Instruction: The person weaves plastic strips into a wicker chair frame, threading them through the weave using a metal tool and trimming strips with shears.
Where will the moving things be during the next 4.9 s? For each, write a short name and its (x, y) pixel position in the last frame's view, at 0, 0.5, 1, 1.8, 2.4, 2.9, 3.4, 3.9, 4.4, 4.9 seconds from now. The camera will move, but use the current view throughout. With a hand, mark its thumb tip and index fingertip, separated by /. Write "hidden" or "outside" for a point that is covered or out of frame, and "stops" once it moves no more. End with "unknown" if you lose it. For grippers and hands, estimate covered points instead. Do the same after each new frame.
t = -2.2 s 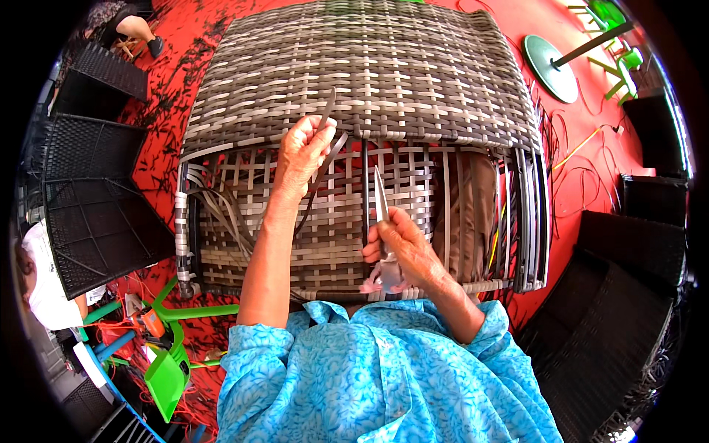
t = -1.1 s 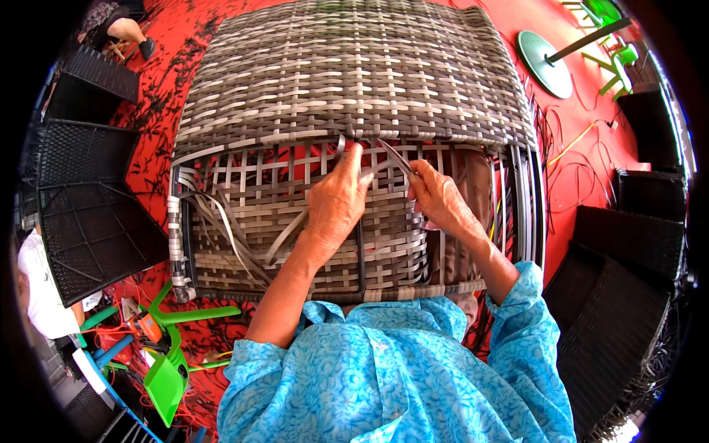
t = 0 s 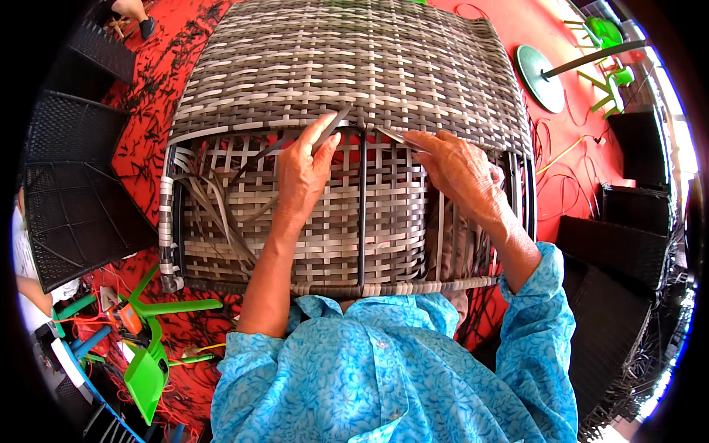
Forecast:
pointed metal weaving tool: (401, 140) (386, 159) (399, 150) (399, 143) (394, 136) (394, 136) (395, 131) (398, 123) (397, 105) (380, 107)
long gray plastic weaving strip: (246, 168) (243, 160) (241, 217) (256, 168) (250, 169) (256, 156) (257, 128) (254, 121) (260, 108) (248, 119)
left hand: (337, 132)/(329, 111) (313, 141)/(307, 119) (335, 158)/(339, 164) (336, 129)/(338, 141) (317, 133)/(320, 132) (322, 123)/(330, 128) (321, 115)/(331, 106) (327, 106)/(335, 104) (336, 97)/(343, 100) (323, 106)/(331, 107)
right hand: (424, 150)/(414, 134) (392, 180)/(396, 162) (417, 154)/(418, 149) (417, 145)/(422, 145) (420, 139)/(420, 138) (418, 144)/(423, 146) (413, 138)/(409, 123) (410, 125)/(413, 114) (402, 101)/(412, 92) (382, 107)/(395, 86)

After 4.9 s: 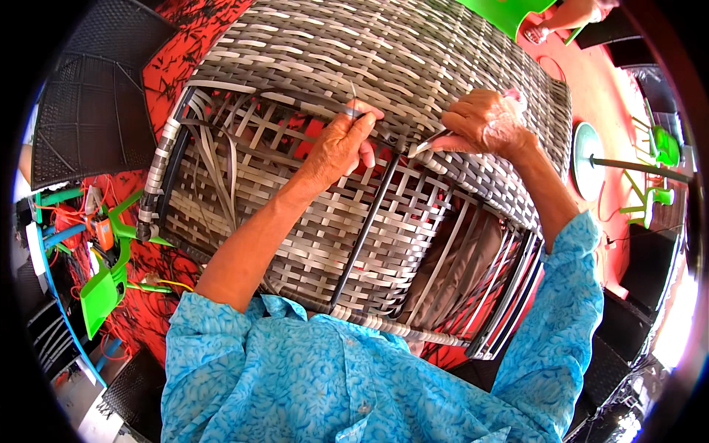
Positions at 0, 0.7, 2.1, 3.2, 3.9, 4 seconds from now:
pointed metal weaving tool: (434, 141) (420, 157) (417, 150) (452, 138) (471, 158) (479, 166)
long gray plastic weaving strip: (274, 92) (241, 101) (248, 98) (292, 72) (335, 115) (360, 128)
left hand: (370, 112)/(379, 115) (341, 119)/(354, 119) (346, 115)/(357, 117) (385, 104)/(390, 107) (427, 236)/(417, 217) (448, 224)/(426, 241)
right hand: (437, 143)/(462, 125) (428, 158)/(453, 151) (429, 145)/(445, 141) (474, 131)/(496, 134) (498, 156)/(514, 156) (506, 163)/(520, 163)

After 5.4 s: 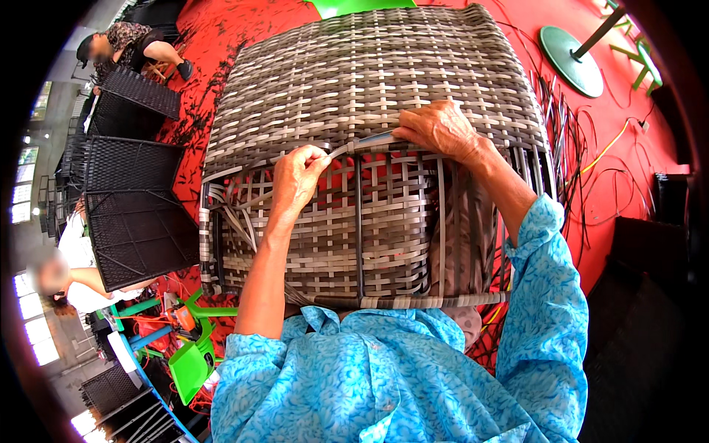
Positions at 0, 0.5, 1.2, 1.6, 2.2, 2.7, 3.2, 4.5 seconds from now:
pointed metal weaving tool: (380, 138) (424, 109) (343, 134) (573, 155) (625, 209) (621, 213) (586, 227) (531, 193)
long gray plastic weaving strip: (260, 166) (252, 170) (317, 171) (423, 165) (476, 169) (478, 171) (469, 163) (452, 155)
left hand: (329, 157)/(324, 156) (329, 158)/(323, 155) (302, 190)/(297, 184) (286, 169)/(301, 157) (321, 162)/(319, 152) (331, 158)/(325, 152) (331, 168)/(339, 164) (319, 167)/(329, 166)
right hand: (396, 129)/(415, 123) (406, 122)/(417, 126) (356, 145)/(371, 141) (562, 149)/(562, 157) (616, 204)/(613, 218) (609, 213)/(606, 217) (575, 232)/(571, 238) (521, 211)/(523, 206)

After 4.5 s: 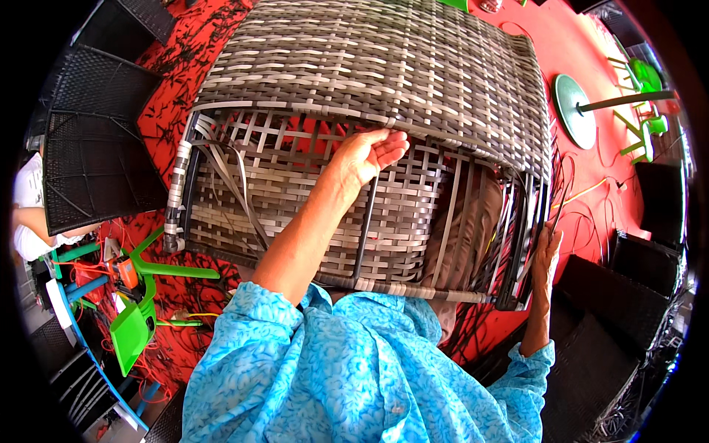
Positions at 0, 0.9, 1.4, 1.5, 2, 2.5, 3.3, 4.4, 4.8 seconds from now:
pointed metal weaving tool: (557, 216) (558, 218) (560, 212) (560, 211) (560, 210) (558, 211) (599, 275) (532, 223) (502, 164)
long gray plastic weaving strip: (498, 161) (499, 162) (497, 157) (497, 156) (496, 155) (501, 159) (518, 196) (408, 130) (353, 127)
left hand: (385, 126)/(394, 128) (402, 147)/(401, 125) (409, 146)/(404, 120) (410, 147)/(404, 120) (407, 147)/(400, 119) (403, 145)/(399, 119) (457, 174)/(471, 139) (435, 223)/(434, 223) (288, 176)/(286, 179)
right hand: (547, 227)/(546, 223) (548, 226)/(548, 225) (550, 221)/(550, 219) (550, 220)/(550, 219) (549, 219)/(548, 218) (549, 221)/(549, 221) (585, 272)/(585, 266) (542, 250)/(547, 227) (521, 190)/(519, 173)

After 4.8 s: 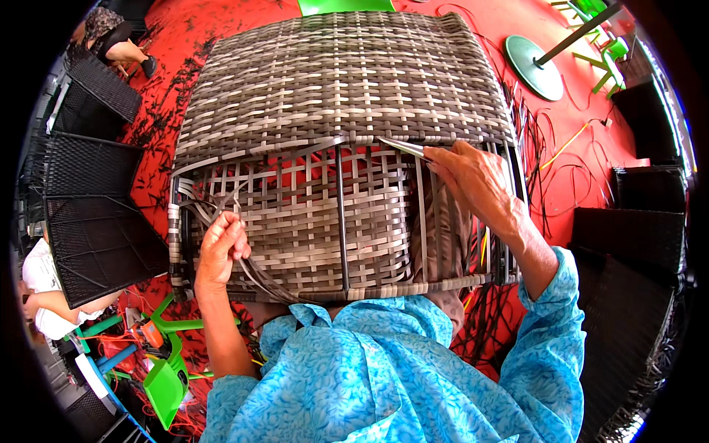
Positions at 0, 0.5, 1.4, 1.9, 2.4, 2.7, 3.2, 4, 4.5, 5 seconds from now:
pointed metal weaving tool: (412, 150) (391, 140) (403, 130) (413, 130) (411, 130) (414, 131) (406, 125) (429, 128) (432, 129) (434, 136)
long gray plastic weaving strip: (277, 166) (273, 165) (286, 159) (288, 163) (347, 173) (326, 79) (261, 120) (395, 130) stops
left hand: (237, 220)/(238, 222) (230, 217)/(239, 221) (248, 209)/(255, 212) (250, 212)/(256, 217) (384, 223)/(382, 221) (388, 116)/(384, 114) (365, 108)/(362, 109) (384, 126)/(373, 127) (391, 125)/(377, 127) (395, 127)/(381, 126)
right hand: (440, 166)/(434, 151) (423, 150)/(423, 148) (435, 133)/(422, 125) (436, 137)/(432, 122) (436, 137)/(429, 121) (440, 138)/(433, 121) (427, 131)/(421, 116) (448, 133)/(443, 119) (450, 134)/(446, 119) (453, 144)/(448, 127)

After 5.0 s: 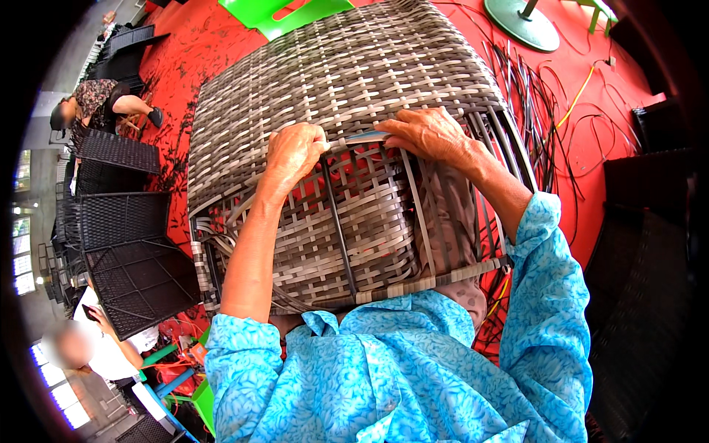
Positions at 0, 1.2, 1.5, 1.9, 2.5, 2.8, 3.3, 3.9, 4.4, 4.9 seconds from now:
pointed metal weaving tool: (367, 137) (415, 133) (404, 133) (389, 126) (386, 129) (386, 131) (392, 119) (391, 117) (413, 117) (423, 114)
long gray plastic weaving strip: (331, 145) (251, 120) (249, 173) (241, 175) (241, 174) (238, 176) (245, 171) (258, 166) (290, 157) (293, 154)
left hand: (326, 142)/(314, 145) (362, 128)/(360, 127) (293, 95)/(292, 99) (289, 105)/(288, 109) (291, 106)/(290, 109) (290, 109)/(290, 112) (299, 103)/(299, 107) (324, 90)/(329, 94) (385, 111)/(385, 106) (387, 116)/(372, 127)
right hand: (389, 139)/(380, 122) (439, 139)/(435, 123) (426, 137)/(427, 126) (413, 127)/(412, 115) (407, 134)/(406, 121) (406, 134)/(405, 121) (415, 118)/(407, 106) (411, 115)/(406, 105) (435, 115)/(433, 105) (442, 114)/(440, 104)

